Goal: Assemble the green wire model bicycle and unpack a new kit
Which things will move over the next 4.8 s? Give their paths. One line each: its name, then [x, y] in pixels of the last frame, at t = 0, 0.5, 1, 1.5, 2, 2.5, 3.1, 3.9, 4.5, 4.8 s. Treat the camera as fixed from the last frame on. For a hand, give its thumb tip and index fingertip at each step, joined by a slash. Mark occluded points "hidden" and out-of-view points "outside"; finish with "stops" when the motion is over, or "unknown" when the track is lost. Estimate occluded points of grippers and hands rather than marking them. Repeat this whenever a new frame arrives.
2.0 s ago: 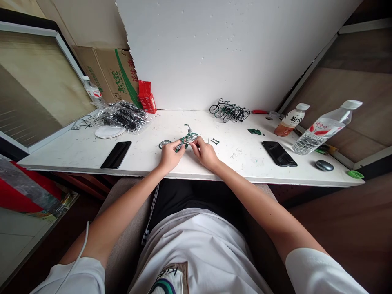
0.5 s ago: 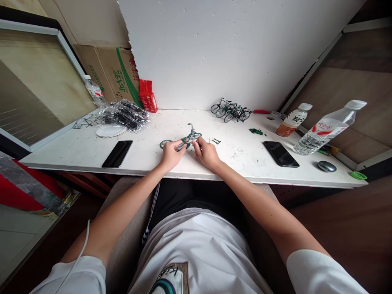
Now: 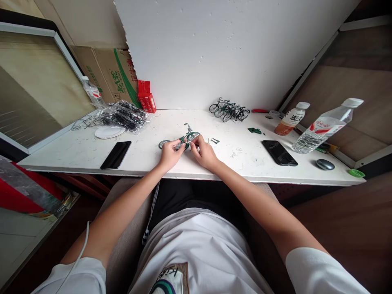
left hand: [187, 144]/[188, 141] [186, 144]/[188, 140] [183, 140]/[183, 138] [177, 138]/[175, 136] [180, 139]/[177, 138] [181, 139]/[177, 137] [186, 143]/[181, 138] stops
right hand: [190, 143]/[192, 144] [191, 143]/[192, 145] [191, 144]/[192, 145] [185, 156]/[185, 155] [185, 152]/[183, 149] [186, 148]/[186, 145] [193, 138]/[192, 136] [192, 138]/[193, 138] [191, 142]/[192, 135] [189, 145]/[191, 136]

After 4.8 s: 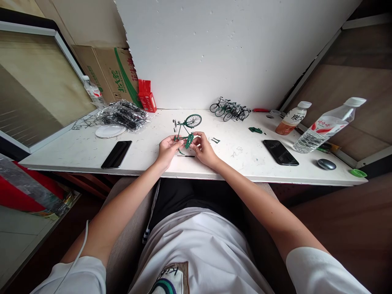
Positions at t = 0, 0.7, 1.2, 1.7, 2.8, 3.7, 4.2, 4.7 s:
green model bicycle: [184, 135] [183, 134] [182, 134] [182, 133] [169, 131] [172, 132] stops
left hand: [185, 140]/[180, 137] [186, 140]/[181, 138] [187, 140]/[183, 137] [186, 139]/[181, 137] [174, 135]/[168, 135] [177, 136]/[171, 136] stops
right hand: [190, 144]/[192, 135] [191, 142]/[194, 133] [194, 140]/[195, 134] [194, 140]/[195, 134] [204, 143]/[199, 134] [202, 144]/[199, 145] stops

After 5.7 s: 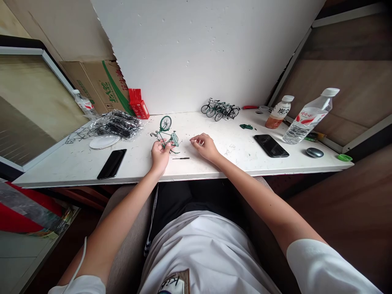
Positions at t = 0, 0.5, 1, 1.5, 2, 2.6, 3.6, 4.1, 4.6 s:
right hand: [192, 141]/[190, 142] [192, 141]/[191, 142] [192, 156]/[187, 152] [193, 161]/[191, 159] [192, 152]/[193, 152] [192, 149]/[184, 149] [190, 149]/[188, 150] [190, 146]/[187, 145] [187, 146]/[185, 148]

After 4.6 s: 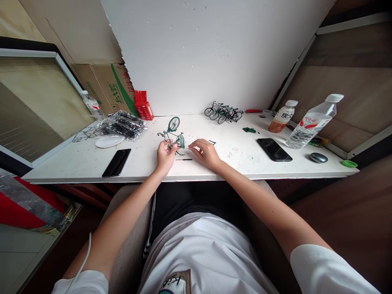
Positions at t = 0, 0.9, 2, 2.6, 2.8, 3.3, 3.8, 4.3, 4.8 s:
green model bicycle: [173, 138] [174, 138] [177, 140] stops
left hand: [178, 143]/[171, 142] [178, 143]/[171, 142] [183, 146]/[176, 145] [186, 149]/[179, 147] [186, 149]/[178, 147] stops
right hand: [190, 148]/[188, 149] [190, 150]/[187, 151] [187, 154]/[184, 156] [187, 155]/[185, 159] [187, 156]/[186, 159] [185, 157]/[185, 158] [186, 155]/[184, 152] [188, 152]/[185, 151] [186, 152]/[186, 149]

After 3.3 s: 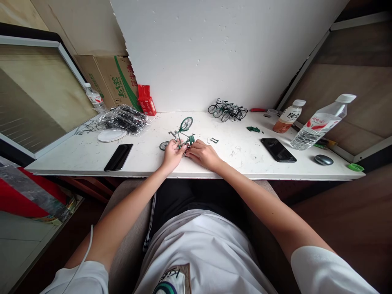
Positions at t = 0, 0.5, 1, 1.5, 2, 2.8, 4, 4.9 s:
right hand: [187, 154]/[187, 156] [188, 152]/[186, 149] [191, 149]/[188, 148] [189, 149]/[189, 146] [190, 149]/[189, 147] [193, 147]/[190, 149] [191, 148]/[191, 146] [192, 144]/[193, 149]

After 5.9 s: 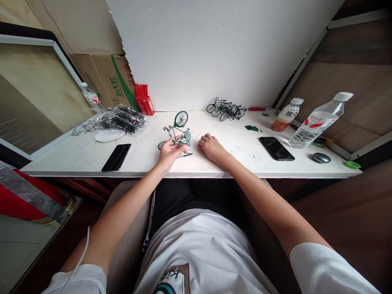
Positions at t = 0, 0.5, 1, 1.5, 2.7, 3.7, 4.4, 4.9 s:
right hand: [197, 146]/[199, 149] [196, 141]/[193, 143] [192, 143]/[191, 145] [191, 144]/[191, 147] [189, 145]/[197, 154] [189, 145]/[194, 151] stops

